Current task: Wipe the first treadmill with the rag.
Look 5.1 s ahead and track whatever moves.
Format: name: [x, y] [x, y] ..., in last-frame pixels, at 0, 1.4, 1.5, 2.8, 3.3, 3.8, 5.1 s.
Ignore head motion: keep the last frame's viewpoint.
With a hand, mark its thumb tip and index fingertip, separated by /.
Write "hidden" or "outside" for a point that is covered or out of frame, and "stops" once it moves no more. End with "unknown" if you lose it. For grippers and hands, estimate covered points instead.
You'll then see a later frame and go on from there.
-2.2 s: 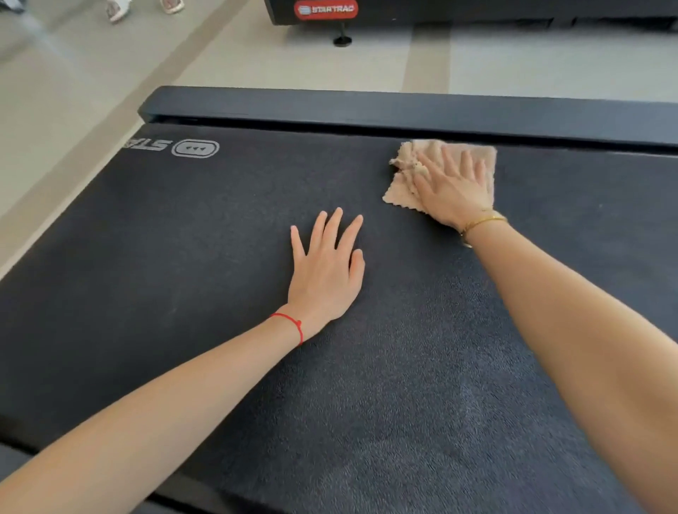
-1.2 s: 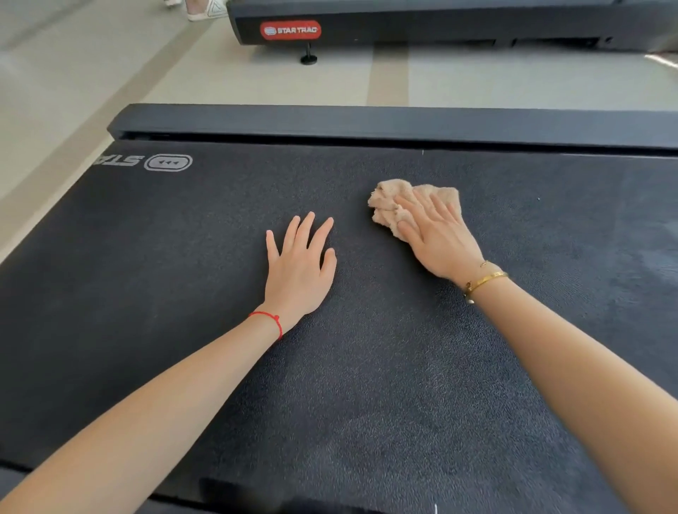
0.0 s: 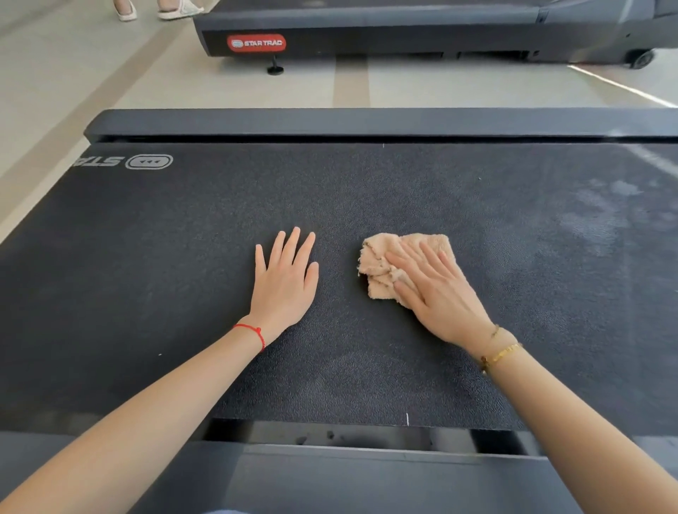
beige rag: [406, 266] [331, 273] [330, 275] [403, 296] [380, 361] [361, 342] [411, 320]
left hand: [312, 262]/[308, 230] [264, 292]/[258, 259] [255, 299]/[249, 266] [256, 307]/[249, 273] [281, 315]/[276, 279] [275, 314]/[275, 279] [333, 276]/[336, 246]
right hand: [400, 282]/[392, 252] [321, 294]/[300, 270] [320, 291]/[301, 265] [392, 309]/[385, 274] [372, 390]/[352, 346] [350, 363]/[336, 313] [377, 349]/[369, 306]

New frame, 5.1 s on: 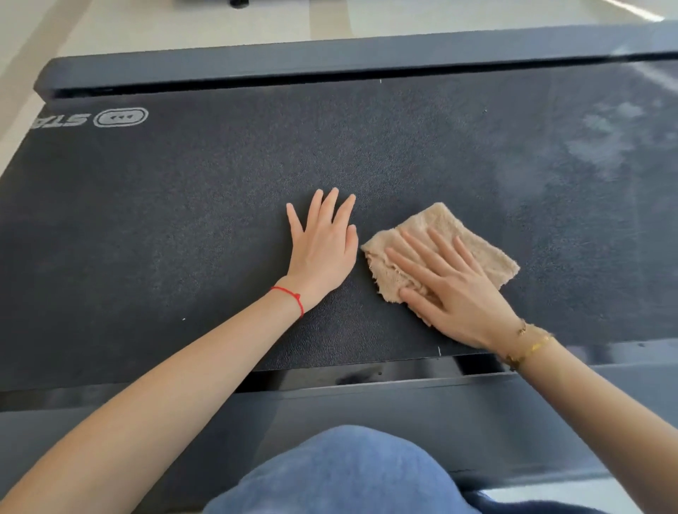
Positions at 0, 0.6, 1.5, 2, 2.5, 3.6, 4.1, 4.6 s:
beige rag: [436, 259] [518, 187] [466, 111] [463, 106] [514, 123] [520, 139] [499, 166] [481, 159]
left hand: [350, 224]/[348, 193] [412, 185]/[409, 154] [426, 173]/[414, 145] [427, 173]/[416, 144] [426, 173]/[419, 144] [425, 173]/[416, 145] [414, 189]/[402, 159] [399, 202]/[388, 172]
right hand: [404, 290]/[392, 249] [487, 206]/[482, 172] [447, 115]/[435, 95] [444, 116]/[429, 93] [491, 140]/[479, 116] [512, 155]/[491, 127] [508, 183]/[487, 151] [458, 169]/[447, 143]

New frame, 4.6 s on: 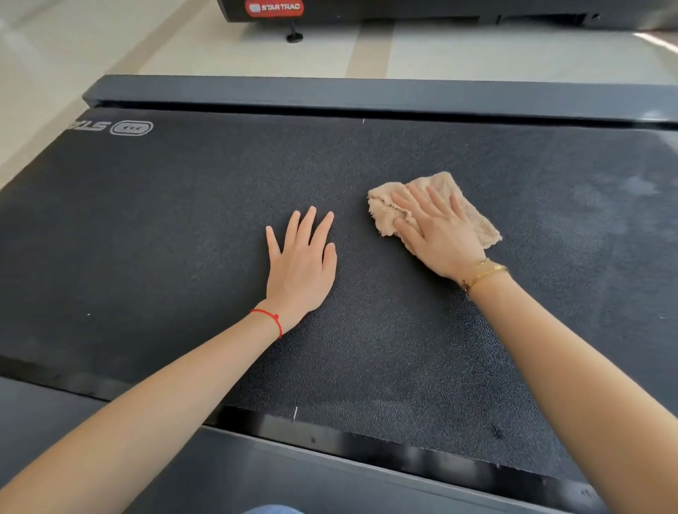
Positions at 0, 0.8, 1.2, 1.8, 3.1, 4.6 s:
beige rag: [429, 214] [517, 259] [438, 373] [408, 345] [461, 266] [539, 330]
left hand: [328, 243]/[326, 211] [330, 246]/[327, 213] [337, 272]/[339, 235] [338, 272]/[339, 236] [338, 271]/[339, 235] [454, 257]/[456, 220]
right hand: [398, 221]/[398, 192] [491, 261]/[482, 232] [418, 394]/[392, 358] [381, 367]/[365, 316] [433, 266]/[433, 231] [520, 331]/[533, 286]

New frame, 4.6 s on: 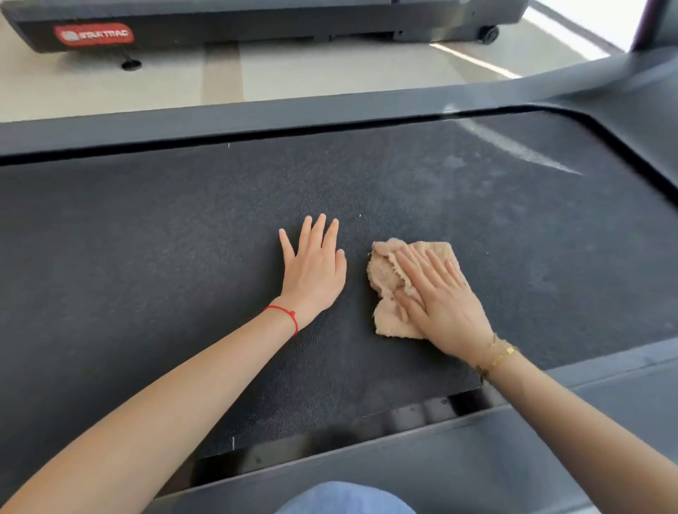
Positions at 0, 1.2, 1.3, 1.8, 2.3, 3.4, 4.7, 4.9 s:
beige rag: [413, 287] [405, 155] [429, 144] [372, 159] [432, 165] [445, 240] [450, 284] [442, 264]
left hand: [338, 249]/[332, 217] [351, 211]/[339, 185] [350, 210]/[339, 184] [351, 209]/[340, 183] [352, 209]/[341, 184] [360, 243]/[350, 214] stops
right hand: [401, 293]/[401, 255] [395, 151]/[384, 133] [419, 138]/[413, 121] [360, 159]/[347, 142] [417, 170]/[405, 151] [439, 250]/[421, 225] [438, 308]/[411, 282] [435, 280]/[415, 252]

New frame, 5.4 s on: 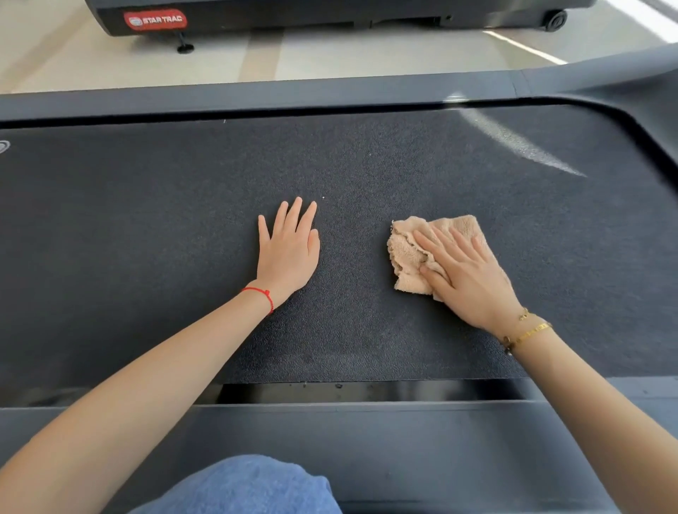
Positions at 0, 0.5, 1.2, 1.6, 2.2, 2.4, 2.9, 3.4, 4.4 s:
beige rag: [435, 254] [448, 282] [396, 291] [409, 259] [469, 258] [501, 220] [454, 161] [488, 134] [559, 184]
left hand: [312, 230]/[310, 201] [307, 261]/[306, 229] [306, 261]/[305, 229] [322, 250]/[318, 218] [398, 216]/[394, 185] [426, 201]/[422, 173] [439, 192]/[428, 164] [439, 192]/[429, 164] [465, 184]/[458, 159]
right hand: [425, 266]/[420, 232] [431, 297]/[413, 266] [374, 302]/[371, 260] [389, 263]/[385, 228] [456, 253]/[460, 222] [493, 212]/[494, 186] [450, 155]/[438, 139] [482, 126]/[469, 110] [549, 187]/[544, 163]

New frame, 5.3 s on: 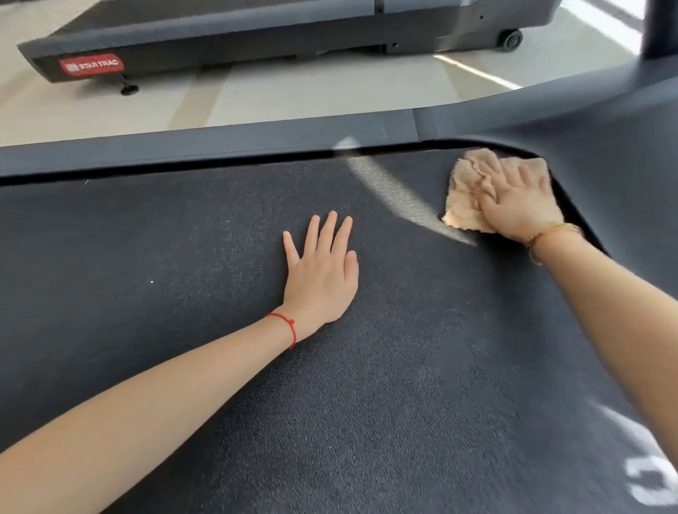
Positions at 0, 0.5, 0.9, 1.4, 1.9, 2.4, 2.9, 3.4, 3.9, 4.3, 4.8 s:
beige rag: [496, 192] [476, 291] [528, 270] [516, 334] [522, 306] [437, 335] [472, 291] [479, 294] [434, 343] [415, 328] [395, 390]
left hand: [348, 250]/[345, 215] [350, 253]/[347, 221] [339, 303]/[338, 261] [328, 342]/[329, 294] [328, 345]/[329, 296] [328, 344]/[330, 295] [317, 354]/[321, 302] stops
right hand: [485, 185]/[485, 159] [455, 306]/[440, 267] [520, 275]/[513, 240] [509, 358]/[501, 304] [485, 308]/[486, 271] [403, 358]/[404, 304] [446, 284]/[451, 244] [434, 318]/[431, 273] [403, 380]/[378, 343] [387, 371]/[374, 314] [366, 441]/[344, 383]

